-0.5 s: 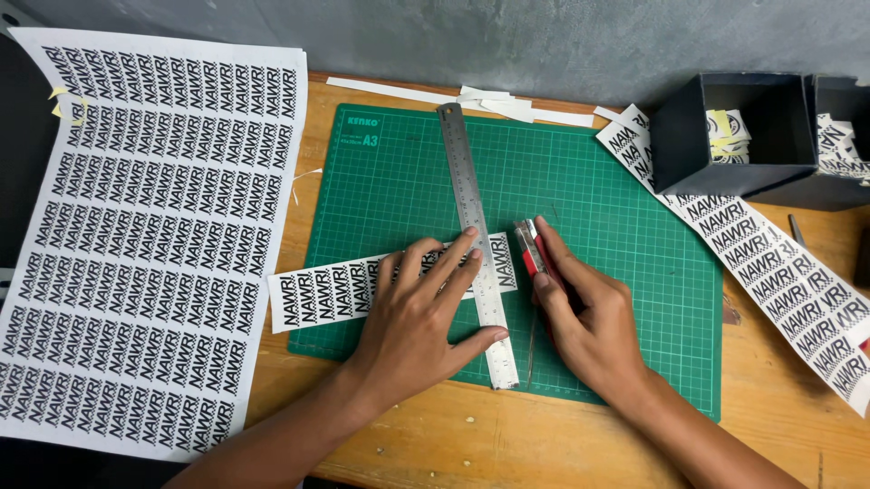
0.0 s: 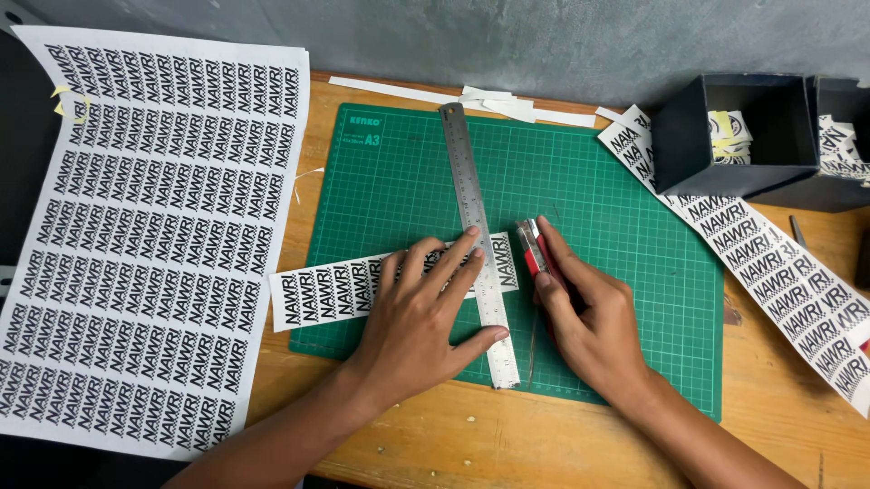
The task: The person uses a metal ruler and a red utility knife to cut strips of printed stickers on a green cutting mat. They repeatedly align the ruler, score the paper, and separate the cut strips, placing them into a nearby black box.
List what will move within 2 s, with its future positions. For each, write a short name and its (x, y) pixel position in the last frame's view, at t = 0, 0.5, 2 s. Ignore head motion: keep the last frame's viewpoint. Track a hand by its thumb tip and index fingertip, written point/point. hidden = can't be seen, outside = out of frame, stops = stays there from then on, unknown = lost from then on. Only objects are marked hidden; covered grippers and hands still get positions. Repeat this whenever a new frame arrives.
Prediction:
red utility knife: (534, 253) (534, 252) (499, 262)
right hand: (545, 277)/(541, 219) (546, 276)/(541, 218) (514, 292)/(504, 233)

